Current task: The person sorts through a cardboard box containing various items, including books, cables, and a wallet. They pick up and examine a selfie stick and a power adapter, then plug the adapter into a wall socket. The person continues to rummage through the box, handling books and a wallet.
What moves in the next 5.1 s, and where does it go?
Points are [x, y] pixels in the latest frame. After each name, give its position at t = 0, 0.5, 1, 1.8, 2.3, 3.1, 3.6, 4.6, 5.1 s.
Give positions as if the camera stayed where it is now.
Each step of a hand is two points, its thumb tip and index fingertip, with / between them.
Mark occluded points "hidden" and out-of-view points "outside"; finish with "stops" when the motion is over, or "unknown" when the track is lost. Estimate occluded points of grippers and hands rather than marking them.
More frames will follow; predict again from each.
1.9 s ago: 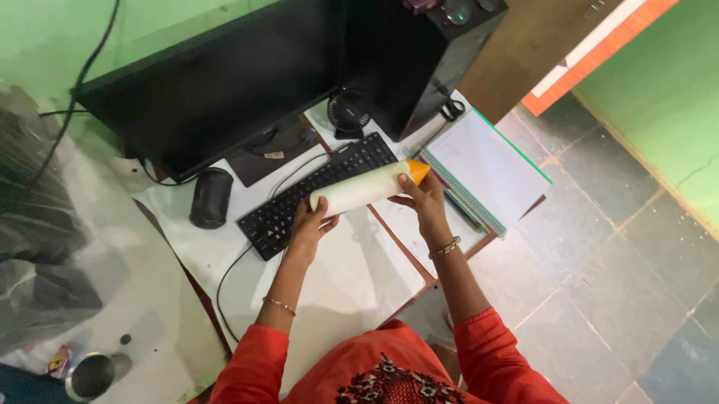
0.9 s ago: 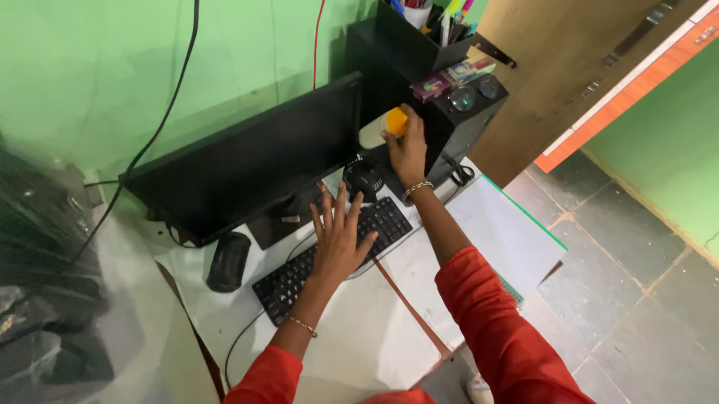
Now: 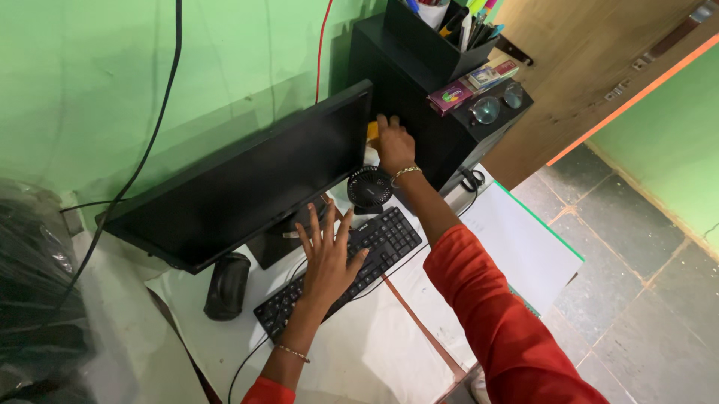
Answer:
left hand: [370, 249]/[348, 211] [383, 257]/[360, 214] [464, 310]/[454, 259] outside/[598, 355] outside outside outside outside outside
right hand: [372, 144]/[379, 117] [388, 160]/[393, 135] [443, 258]/[457, 236] [594, 388]/[597, 339] outside outside outside outside outside

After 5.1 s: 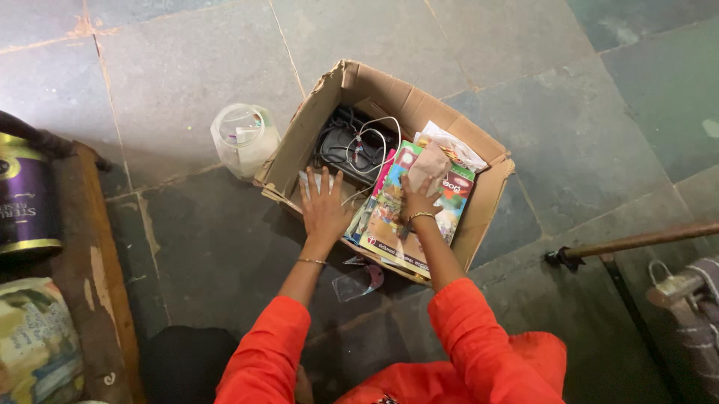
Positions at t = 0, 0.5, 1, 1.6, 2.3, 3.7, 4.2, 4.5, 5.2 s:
black folding selfie stick: [353, 119] [353, 119] [353, 119] [353, 119] [358, 114] [368, 156] [398, 194] [410, 212] [412, 241]
left hand: [354, 206]/[338, 171] [347, 210]/[335, 184] [375, 173]/[363, 145] [383, 133]/[388, 129] [375, 141]/[387, 126] [354, 118]/[351, 119] [401, 163]/[392, 160] [422, 183]/[406, 167] [414, 218]/[415, 201]
right hand: [399, 217]/[404, 175] [393, 223]/[403, 174] [395, 221]/[402, 171] [396, 218]/[404, 167] [398, 217]/[405, 166] [388, 205]/[400, 167] [400, 221]/[410, 190] [400, 235]/[441, 209] [422, 254]/[407, 266]

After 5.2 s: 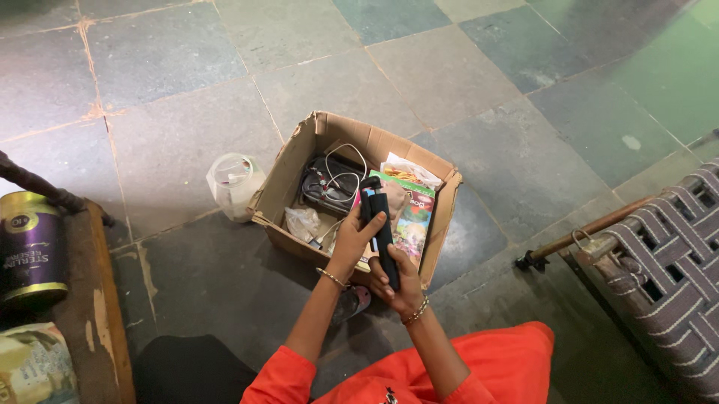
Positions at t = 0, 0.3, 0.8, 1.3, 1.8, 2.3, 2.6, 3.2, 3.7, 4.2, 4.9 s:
black folding selfie stick: [380, 230] [376, 219] [395, 234] [395, 244] [397, 243] [401, 197] [396, 194] [397, 179] [362, 196] [365, 174] [363, 160]
left hand: [382, 216]/[382, 206] [377, 215]/[371, 203] [383, 229]/[377, 206] [391, 239]/[391, 216] [390, 239]/[391, 216] [398, 197]/[389, 166] [394, 199]/[386, 169] [389, 200]/[387, 178] [369, 199]/[357, 187] [371, 183]/[352, 162] [364, 158]/[352, 145]
right hand: [392, 245]/[381, 257] [380, 243]/[399, 218] [410, 242]/[390, 237] [416, 243]/[381, 250] [416, 243]/[382, 247] [419, 198]/[397, 201] [409, 199]/[390, 201] [387, 203]/[407, 181] [359, 221]/[371, 197] [367, 198]/[378, 173] [360, 184]/[374, 157]

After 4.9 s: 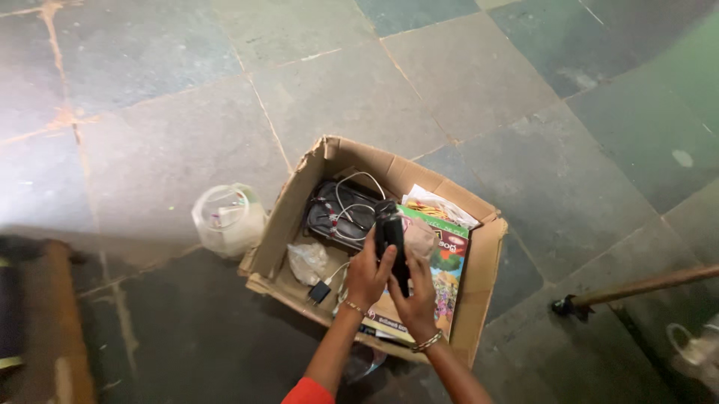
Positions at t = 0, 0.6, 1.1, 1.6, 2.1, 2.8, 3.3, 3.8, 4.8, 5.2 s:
black folding selfie stick: [392, 246] [552, 96] hidden hidden hidden hidden hidden hidden hidden hidden
left hand: [394, 246]/[377, 221] [562, 81]/[457, 18] unknown
right hand: [388, 274]/[406, 244] [551, 285]/[704, 95] unknown

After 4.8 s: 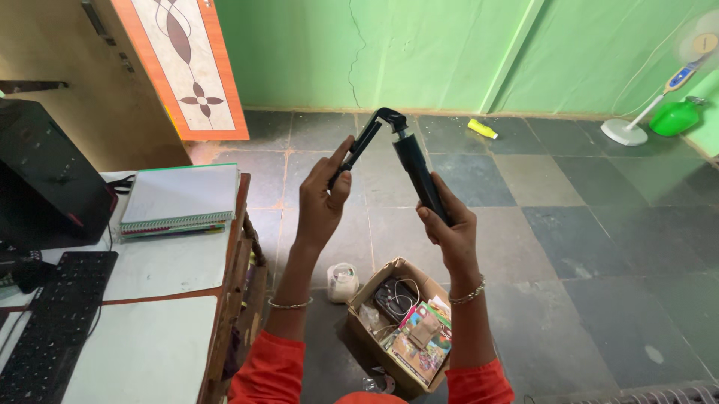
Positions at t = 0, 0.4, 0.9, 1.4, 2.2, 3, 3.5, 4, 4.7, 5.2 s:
black folding selfie stick: [411, 160] [411, 167] [409, 174] [373, 174] [249, 150] [146, 141] [158, 126] [181, 142] [192, 155] [193, 155]
left hand: [348, 169]/[348, 138] [356, 171]/[350, 142] [432, 216]/[393, 173] [382, 191]/[379, 176] [240, 147]/[249, 137] [130, 151]/[128, 139] [135, 134]/[132, 128] [170, 162]/[145, 150] [191, 172]/[168, 166] [186, 171]/[168, 166]
right hand: [419, 212]/[434, 175] [434, 198]/[428, 179] [432, 205]/[419, 183] [383, 205]/[386, 193] [304, 148]/[276, 147] [161, 170]/[175, 140] [178, 132]/[157, 147] [190, 152]/[195, 145] [203, 170]/[206, 147] [204, 170]/[208, 157]

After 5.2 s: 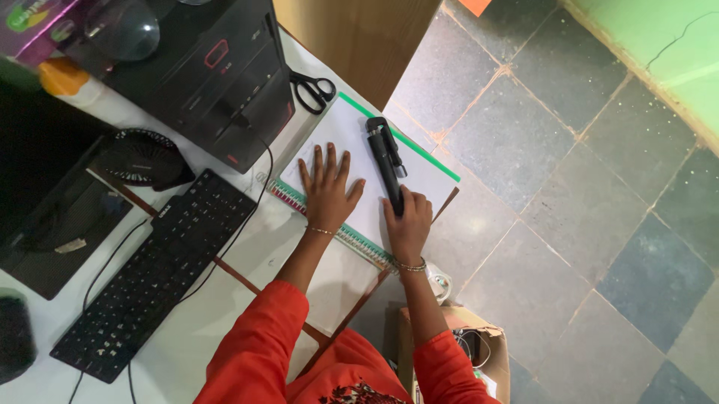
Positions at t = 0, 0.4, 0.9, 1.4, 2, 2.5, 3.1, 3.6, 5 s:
black folding selfie stick: [388, 164] [387, 157] [394, 128] [339, 73] [314, 76] hidden hidden hidden hidden
left hand: [362, 180]/[345, 153] [358, 168]/[346, 157] [364, 147]/[357, 133] [362, 138]/[345, 99] [333, 124]/[315, 91] [331, 124]/[315, 87] [343, 134]/[338, 93] [427, 212]/[400, 168] outside
right hand: [384, 200]/[403, 185] [383, 186]/[400, 178] [388, 159]/[404, 151] [353, 100]/[364, 88] [311, 83]/[313, 71] [344, 81]/[334, 68] [394, 164]/[399, 135] [416, 259]/[450, 224] outside

